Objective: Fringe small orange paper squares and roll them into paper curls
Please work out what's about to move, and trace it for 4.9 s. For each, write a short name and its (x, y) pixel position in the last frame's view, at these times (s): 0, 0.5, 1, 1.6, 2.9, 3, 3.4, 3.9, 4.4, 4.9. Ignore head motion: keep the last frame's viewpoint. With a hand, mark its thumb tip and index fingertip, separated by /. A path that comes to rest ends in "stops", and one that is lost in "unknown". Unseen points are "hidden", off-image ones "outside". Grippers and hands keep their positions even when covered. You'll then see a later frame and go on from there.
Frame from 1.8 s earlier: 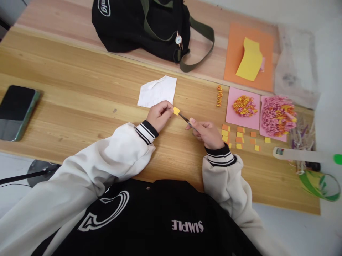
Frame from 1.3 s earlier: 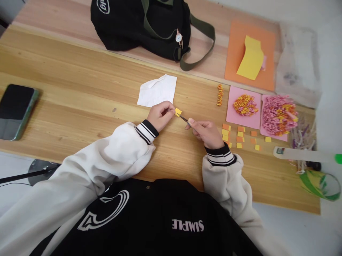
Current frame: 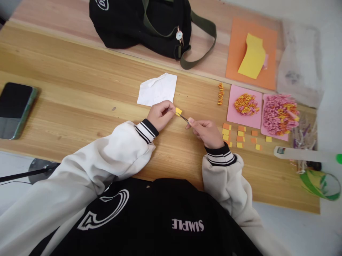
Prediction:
small blue-handled snips: (189, 122) (189, 122) (189, 121) (189, 121) (188, 122) (188, 122) (188, 122) (188, 122) (191, 119) (201, 118)
left hand: (174, 111)/(173, 114) (175, 110)/(174, 114) (173, 109)/(172, 112) (173, 108)/(172, 113) (175, 110)/(173, 114) (175, 111)/(173, 114) (175, 111)/(173, 114) (175, 111)/(173, 115) (174, 107)/(171, 111) (185, 117)/(178, 117)
right hand: (189, 118)/(186, 130) (189, 119)/(186, 130) (190, 118)/(187, 130) (191, 117)/(187, 130) (189, 118)/(186, 131) (189, 118)/(186, 131) (189, 118)/(187, 131) (189, 118)/(186, 131) (194, 115)/(190, 128) (201, 110)/(193, 121)

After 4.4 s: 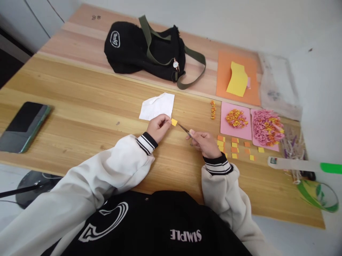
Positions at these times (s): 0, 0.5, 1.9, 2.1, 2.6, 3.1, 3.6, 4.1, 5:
small yellow and orange paper square: (174, 122) (181, 129) (177, 124) (176, 123) (176, 122) (180, 129) (182, 134) (173, 121) (173, 120)
small blue-handled snips: (188, 132) (196, 131) (188, 131) (187, 131) (188, 130) (194, 127) (192, 131) (189, 128) (186, 132)
left hand: (172, 121)/(170, 126) (182, 131)/(176, 131) (178, 123)/(175, 127) (177, 122)/(174, 126) (177, 123)/(174, 125) (178, 129)/(178, 131) (181, 136)/(180, 138) (173, 120)/(171, 125) (170, 120)/(170, 123)
right hand: (190, 129)/(187, 140) (196, 125)/(189, 134) (190, 128)/(183, 134) (187, 130)/(182, 134) (187, 130)/(183, 134) (189, 129)/(187, 129) (184, 134)/(186, 135) (189, 129)/(186, 131) (186, 131)/(182, 136)

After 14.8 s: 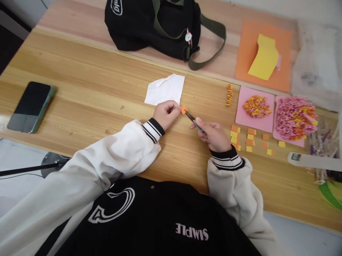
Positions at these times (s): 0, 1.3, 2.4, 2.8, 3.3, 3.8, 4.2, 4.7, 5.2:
small blue-handled snips: (195, 122) (195, 122) (196, 123) (195, 123) (194, 123) (194, 123) (194, 123) (198, 121) (208, 116)
right hand: (196, 116)/(192, 129) (197, 117)/(192, 129) (198, 117)/(192, 130) (197, 117)/(192, 130) (196, 117)/(192, 130) (196, 118)/(191, 130) (196, 118)/(191, 130) (201, 115)/(194, 128) (205, 119)/(208, 111)

